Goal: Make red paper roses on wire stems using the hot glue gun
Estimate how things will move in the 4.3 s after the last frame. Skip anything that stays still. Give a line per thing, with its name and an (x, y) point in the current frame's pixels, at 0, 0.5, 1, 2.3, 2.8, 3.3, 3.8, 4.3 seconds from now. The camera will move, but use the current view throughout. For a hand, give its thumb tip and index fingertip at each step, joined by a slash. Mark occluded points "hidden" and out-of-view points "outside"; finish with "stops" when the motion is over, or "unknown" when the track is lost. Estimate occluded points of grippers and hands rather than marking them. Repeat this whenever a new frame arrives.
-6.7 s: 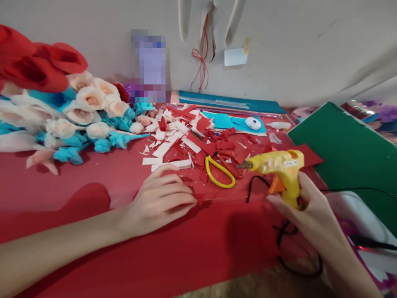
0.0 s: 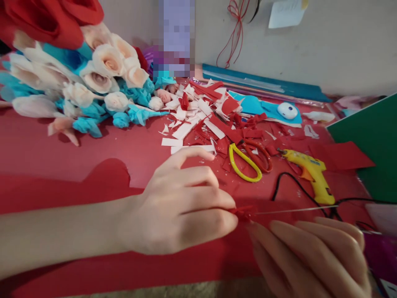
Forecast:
red paper rosebud on wire stem: (243, 214) (240, 215) (241, 213) (241, 218) (241, 219) (241, 220) (244, 223) (233, 202)
left hand: (229, 212)/(229, 226) (228, 223)/(229, 229) (227, 246)/(211, 232) (223, 218)/(225, 241) unknown

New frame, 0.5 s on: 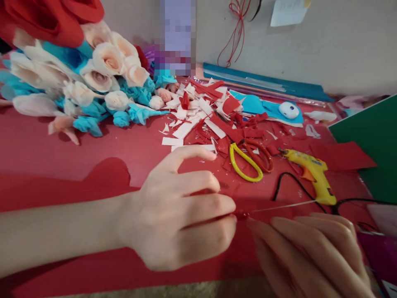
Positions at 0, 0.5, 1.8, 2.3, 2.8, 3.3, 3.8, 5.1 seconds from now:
red paper rosebud on wire stem: (241, 215) (242, 213) (242, 218) (242, 219) (242, 220) (245, 223) (234, 202) (231, 209)
left hand: (229, 224)/(230, 230) (228, 246)/(212, 233) (223, 218)/(225, 241) unknown

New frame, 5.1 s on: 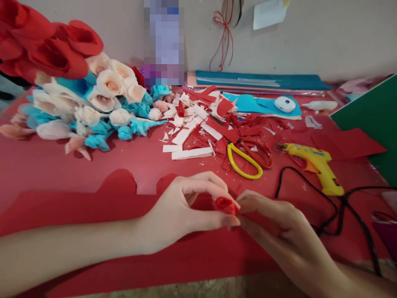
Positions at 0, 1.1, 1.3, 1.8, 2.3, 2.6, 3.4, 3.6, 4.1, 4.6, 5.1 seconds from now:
red paper rosebud on wire stem: (226, 206) (222, 212) (221, 210) (218, 199) (219, 197) (218, 195) (221, 193) (221, 194) (221, 192) (219, 199) (219, 194)
left hand: (240, 224)/(243, 213) (235, 227)/(226, 217) (234, 227)/(226, 215) (231, 212)/(226, 206) (235, 210)/(228, 202) (235, 207)/(229, 203) (235, 204)/(226, 201) (235, 204)/(226, 201) (233, 204)/(228, 201) (231, 206)/(228, 200) (228, 203)/(227, 196)
right hand: (237, 218)/(228, 217) (230, 229)/(231, 227) (236, 229)/(238, 235) (244, 219)/(235, 214) (253, 208)/(248, 215) (265, 183)/(268, 202) (267, 167)/(270, 166) (273, 158)/(270, 168) (259, 164)/(258, 172) (253, 178)/(238, 171) (242, 199)/(238, 205)

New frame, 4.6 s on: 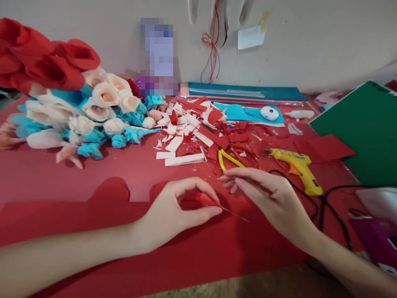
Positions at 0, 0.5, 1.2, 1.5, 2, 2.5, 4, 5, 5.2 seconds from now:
left hand: (219, 207)/(216, 202) (216, 205)/(215, 198) (218, 202)/(213, 197) (219, 202)/(210, 200) (219, 203)/(211, 200) (218, 204)/(217, 202) (212, 198)/(211, 198) stops
right hand: (239, 181)/(225, 175) (229, 200)/(226, 207) (238, 173)/(235, 173) (233, 199)/(216, 194) (222, 207)/(224, 224) (224, 206)/(221, 214) (229, 194)/(220, 196) (231, 197)/(225, 199) (240, 177)/(236, 180)

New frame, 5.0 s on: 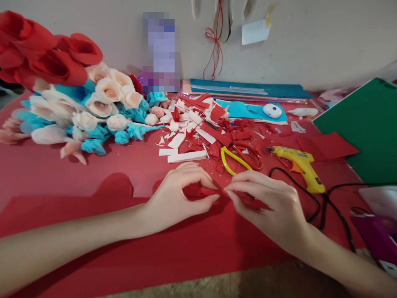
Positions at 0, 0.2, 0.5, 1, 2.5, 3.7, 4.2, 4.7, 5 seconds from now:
yellow hot glue gun: (300, 161) (300, 161) (300, 161) (300, 161) (300, 161) (309, 155) (308, 155) (286, 171) (281, 171)
left hand: (214, 195)/(212, 195) (216, 194)/(212, 196) (215, 194)/(211, 196) (217, 200)/(214, 201) (218, 201)/(223, 201) (215, 195)/(218, 190) (214, 190)/(217, 188) (213, 193)/(217, 190) (213, 191)/(215, 187)
right hand: (234, 194)/(228, 195) (243, 173)/(239, 177) (246, 166)/(251, 180) (226, 205)/(219, 196) (258, 163)/(286, 191) (308, 163)/(312, 157) (288, 187)/(304, 164) (269, 190)/(287, 185) (265, 190)/(287, 191)

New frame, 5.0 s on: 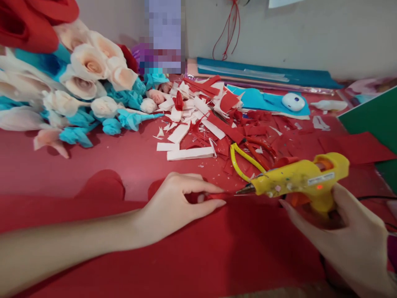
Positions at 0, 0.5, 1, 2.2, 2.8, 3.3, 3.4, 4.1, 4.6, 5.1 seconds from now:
yellow hot glue gun: (308, 180) (305, 182) hidden (303, 186) (303, 185) (310, 185) (311, 186) (314, 185) (306, 184) (338, 158)
right hand: (285, 202)/(314, 206) (283, 201)/(318, 215) unknown

